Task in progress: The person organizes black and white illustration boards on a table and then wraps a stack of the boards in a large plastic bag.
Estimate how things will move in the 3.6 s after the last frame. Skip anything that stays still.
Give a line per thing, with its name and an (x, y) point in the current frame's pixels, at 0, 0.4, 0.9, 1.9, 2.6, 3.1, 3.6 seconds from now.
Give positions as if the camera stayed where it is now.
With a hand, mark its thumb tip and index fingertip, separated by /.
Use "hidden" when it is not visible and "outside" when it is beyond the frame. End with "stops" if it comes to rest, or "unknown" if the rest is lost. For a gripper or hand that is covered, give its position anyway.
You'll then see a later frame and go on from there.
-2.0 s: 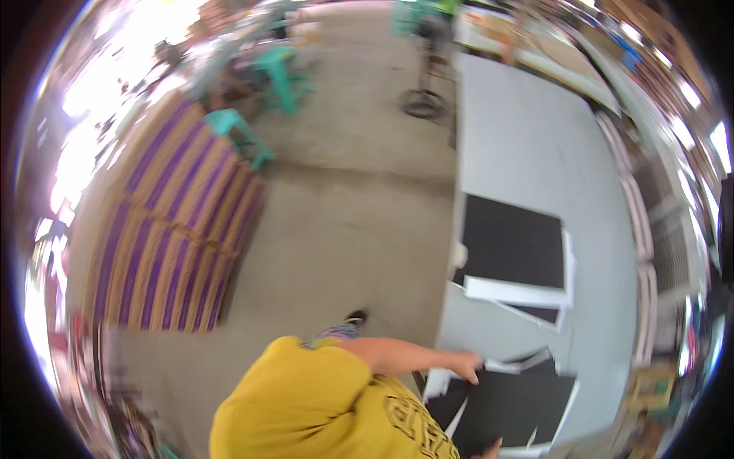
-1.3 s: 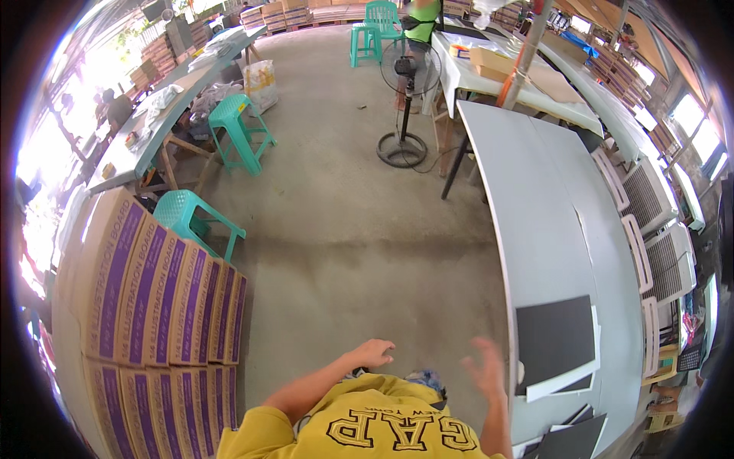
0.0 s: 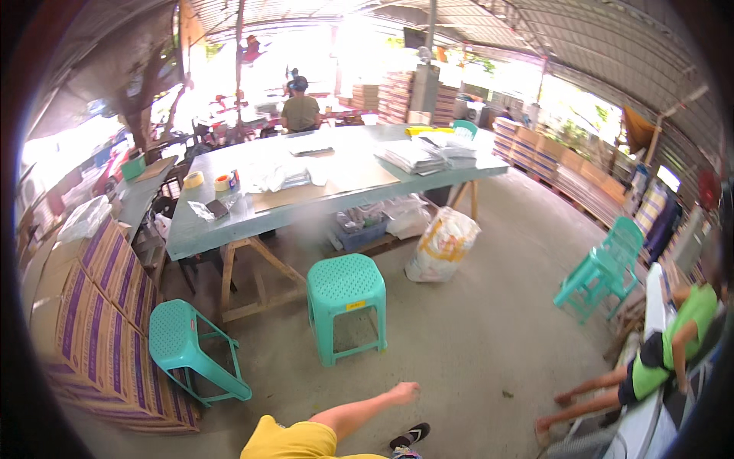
left hand: (407, 401)/(408, 395) (363, 382)/(356, 384) (471, 261)/(468, 260) (518, 186)/(516, 187) (469, 174)/(469, 174) (447, 145)/(445, 147) (400, 136)/(399, 138)
right hand: outside (548, 307)/(557, 300) (542, 306)/(543, 309) (544, 230)/(544, 231) (490, 162)/(490, 163) (476, 156)/(477, 157) (408, 139)/(409, 141)

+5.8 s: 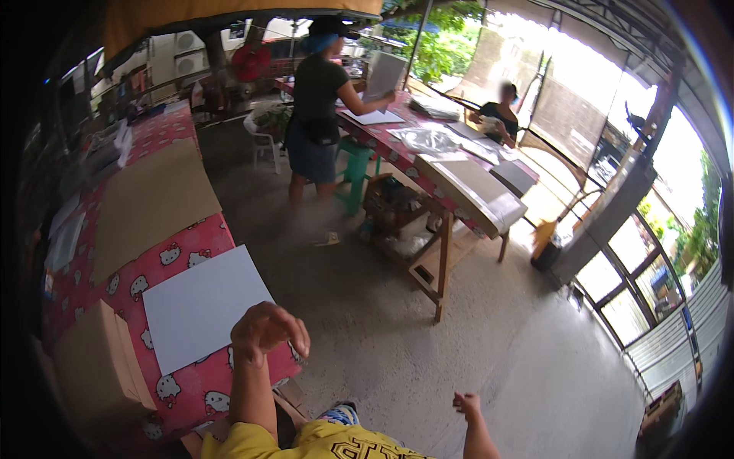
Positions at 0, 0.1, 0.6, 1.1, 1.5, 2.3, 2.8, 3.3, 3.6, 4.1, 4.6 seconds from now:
white-and-black illustration board: (209, 308) (209, 308) (209, 308) (205, 306) (227, 342) hidden hidden hidden hidden hidden hidden
left hand: (252, 363)/(283, 317) (319, 311)/(341, 276) (248, 335)/(231, 331) (333, 413)/(312, 422) (369, 458)/outside unknown
right hand: (454, 394)/(455, 398) (451, 402)/(449, 408) (412, 278)/(415, 282) (270, 315)/(268, 321) (310, 334)/(289, 330) outside unknown

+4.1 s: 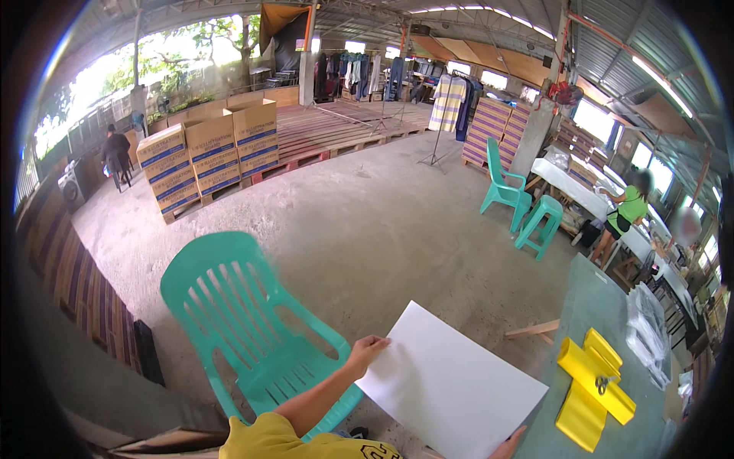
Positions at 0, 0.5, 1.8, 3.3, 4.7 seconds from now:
white-and-black illustration board: (450, 384) (496, 269) (577, 231) (663, 300) (682, 322)
left hand: (384, 345)/(384, 348) (446, 244)/(444, 249) (561, 211)/(560, 211) (656, 293)/(655, 295) (677, 307)/(677, 309)
right hand: (520, 429)/(504, 414) (554, 291)/(538, 292) (594, 253)/(586, 261) (668, 318)/(664, 321) (688, 346)/(687, 345)

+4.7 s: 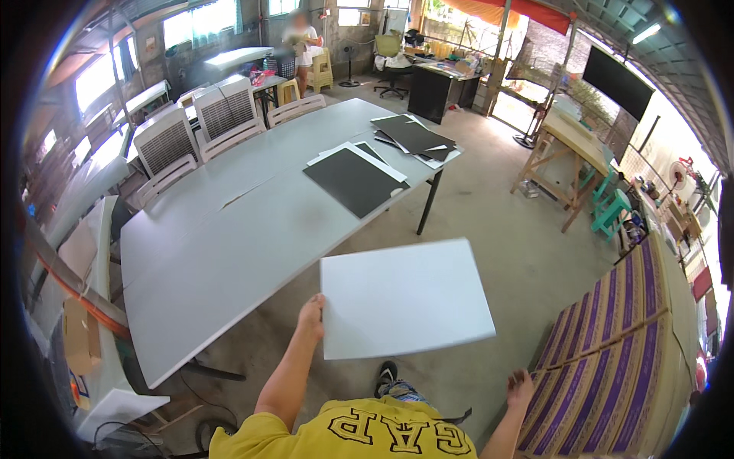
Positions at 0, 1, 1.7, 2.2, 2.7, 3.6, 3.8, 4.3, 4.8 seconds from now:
white-and-black illustration board: (406, 298) (282, 135) (303, 139) (352, 171) stops
black board with a torn patch: (352, 180) (349, 178) (353, 172) (464, 111) (440, 123) (406, 145) (405, 152) (416, 150) (410, 149)
left hand: (319, 298)/(326, 296) (284, 139)/(282, 138) (312, 142)/(310, 140) (381, 198)/(381, 193) (398, 167)/(397, 168) (401, 159)/(388, 165) (402, 156)/(390, 168) (423, 159)/(415, 169) (383, 221)/(382, 239)
right hand: (525, 372)/(517, 372) (390, 201)/(402, 188) (392, 189)/(395, 192) (518, 129)/(517, 132) (476, 143)/(472, 145) (419, 140)/(420, 138) (415, 140)/(415, 137) (416, 134)/(417, 136) (374, 129)/(370, 127)

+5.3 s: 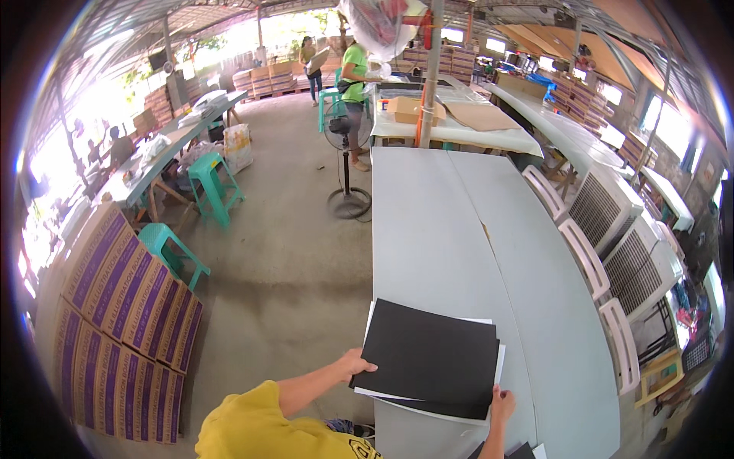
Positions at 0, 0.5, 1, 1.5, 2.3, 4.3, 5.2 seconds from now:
white-and-black illustration board: (430, 353) (469, 339) (443, 354) (441, 358) (436, 351) (437, 353) (278, 244)
small stack of black and white boards: (430, 363) (469, 339) (444, 354) (441, 358) (436, 351) (437, 353) (278, 244)
messy pile of damaged black and white boards: (510, 452) hidden hidden hidden outside outside hidden
left hand: (378, 368)/(378, 358) (399, 325)/(402, 308) (407, 330)/(404, 304) (409, 346)/(412, 334) (535, 451)/(534, 434) (383, 330)/(377, 331) (243, 227)/(241, 222)
right hand: (494, 388)/(503, 392) (541, 378)/(551, 370) (465, 396)/(473, 389) outside outside outside (349, 311)/(355, 316)

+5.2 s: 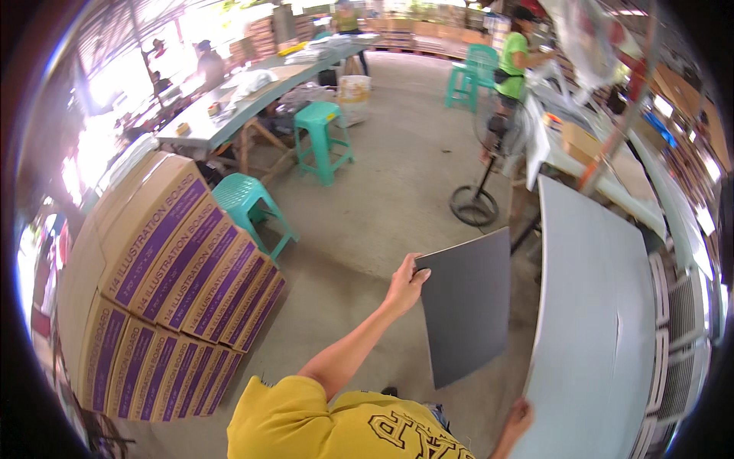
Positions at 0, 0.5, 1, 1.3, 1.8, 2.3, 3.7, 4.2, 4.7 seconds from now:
white-and-black illustration board: (466, 305) (334, 220) (320, 170) (336, 107) (323, 83) (287, 80) stops
small stack of black and white boards: (466, 305) (334, 220) (320, 170) (336, 107) (323, 83) (287, 80) stops
left hand: (426, 272)/(420, 260) (307, 204)/(299, 199) (303, 149)/(297, 147) (322, 96)/(319, 93) (296, 71)/(294, 73) (263, 63)/(258, 64) (308, 60)/(312, 62) (305, 65)/(308, 66) (302, 63)/(305, 65)
right hand: (519, 402)/(517, 403) (495, 116)/(503, 97) (416, 45)/(417, 36) (397, 32)/(399, 26) (383, 22)/(383, 17) (384, 19)/(390, 16) (335, 58)/(333, 62) stops

